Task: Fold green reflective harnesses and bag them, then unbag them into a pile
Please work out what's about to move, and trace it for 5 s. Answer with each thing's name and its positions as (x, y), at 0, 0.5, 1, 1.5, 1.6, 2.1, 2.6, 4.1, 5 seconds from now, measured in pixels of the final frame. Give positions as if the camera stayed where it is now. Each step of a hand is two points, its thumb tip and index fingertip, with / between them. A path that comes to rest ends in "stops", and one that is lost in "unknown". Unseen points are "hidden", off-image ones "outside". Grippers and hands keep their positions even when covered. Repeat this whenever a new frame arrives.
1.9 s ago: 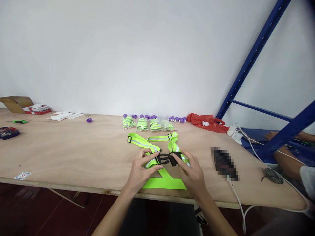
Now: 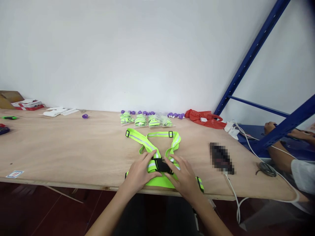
green reflective harness: (160, 161) (160, 165) (162, 164) (161, 158) (160, 158) (158, 154) (158, 166) stops
left hand: (161, 175)/(157, 151) (136, 181)/(138, 166) (130, 176)/(132, 165) (116, 150)/(121, 141) (116, 149)/(121, 141) (115, 164)/(121, 151) (111, 181)/(122, 171) (166, 204)/(169, 181) (166, 200)/(169, 179)
right hand: (168, 170)/(165, 159) (195, 187)/(191, 174) (203, 168)/(199, 157) (212, 155)/(202, 147) (210, 155)/(200, 148) (203, 164)/(198, 154) (202, 184)/(192, 177) (169, 125)/(173, 127) unknown

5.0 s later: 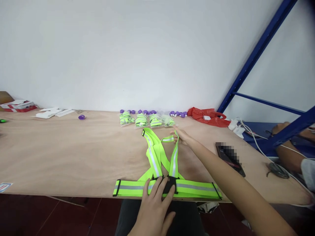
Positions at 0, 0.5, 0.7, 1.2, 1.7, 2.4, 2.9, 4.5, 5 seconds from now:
left hand: (174, 211)/(177, 187) (175, 211)/(176, 187) (174, 209)/(176, 187) (177, 213)/(176, 187) (178, 211)/(175, 186) (176, 211)/(176, 187) (176, 213)/(175, 187) (162, 191)/(159, 167) (165, 199)/(161, 174)

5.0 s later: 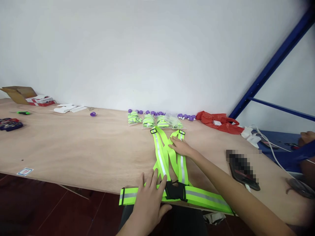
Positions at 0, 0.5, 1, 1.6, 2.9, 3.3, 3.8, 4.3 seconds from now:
left hand: (171, 202)/(167, 176) (171, 170)/(166, 159) (161, 149)/(159, 147) (159, 129)/(160, 123) (152, 122)/(152, 123) (158, 125)/(154, 124) (158, 125)/(154, 119) (124, 198)/(131, 183)
right hand: (169, 145)/(169, 139) (168, 148)/(175, 150) (167, 147)/(170, 148) (168, 147)/(166, 146) (159, 166)/(158, 160) (159, 209)/(152, 187) (160, 197)/(156, 174) (227, 204)/(219, 189)

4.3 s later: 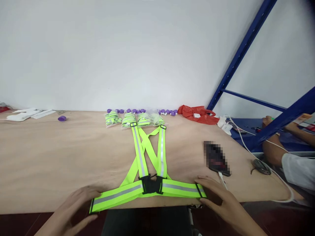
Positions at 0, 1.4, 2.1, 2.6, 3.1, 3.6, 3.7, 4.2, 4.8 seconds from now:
green reflective harness: (152, 168) (151, 164) (152, 169) (147, 163) (147, 161) (146, 161) (147, 165) (150, 168) (150, 176)
left hand: (93, 214)/(102, 195) (178, 191)/(171, 185) (175, 220)/(176, 190) (173, 225)/(168, 195) (174, 225)/(168, 195) (134, 195)/(139, 194) (135, 190)/(139, 189) (144, 194)/(148, 187) (144, 208)/(147, 201)
right hand: (201, 195)/(195, 181) (159, 215)/(154, 206) (203, 197)/(199, 180) (140, 196)/(139, 175) (135, 190)/(136, 172) (137, 192)/(132, 195) (139, 188)/(135, 193) (156, 173)/(154, 174) (162, 211)/(155, 200)

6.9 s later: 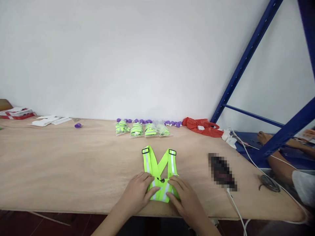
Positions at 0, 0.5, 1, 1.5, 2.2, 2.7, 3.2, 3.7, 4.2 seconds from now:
green reflective harness: (160, 180) (160, 198) (161, 186) (160, 195) (163, 188) (164, 185) (168, 187) (174, 192) (176, 193)
left hand: (157, 187)/(156, 183) (160, 225)/(156, 206) (154, 172)/(153, 175) (155, 213)/(155, 186) (159, 178)/(156, 180) (158, 169)/(155, 173) (163, 173)/(160, 178) (170, 177)/(165, 180) (169, 172)/(167, 161)
right hand: (169, 192)/(166, 183) (173, 224)/(169, 204) (168, 181)/(167, 186) (167, 218)/(166, 191) (169, 185)/(167, 185) (167, 177)/(171, 179) (169, 180)/(171, 170) (178, 196)/(172, 176) (166, 191)/(163, 172)

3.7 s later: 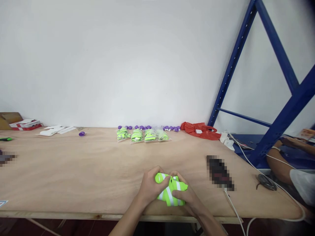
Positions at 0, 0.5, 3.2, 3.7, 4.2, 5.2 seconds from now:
green reflective harness: (171, 189) (172, 190) hidden hidden (191, 195) (183, 195)
clear plastic bag: (158, 132) (158, 132) (161, 130) (165, 129) (157, 130) (166, 161)
left hand: (167, 177)/(163, 179) (166, 171)/(164, 161) (159, 127)/(155, 127) (163, 128)/(159, 129) (153, 128)/(156, 128) (171, 197)/(180, 174)
right hand: (173, 192)/(169, 176) (163, 188)/(160, 172) unknown

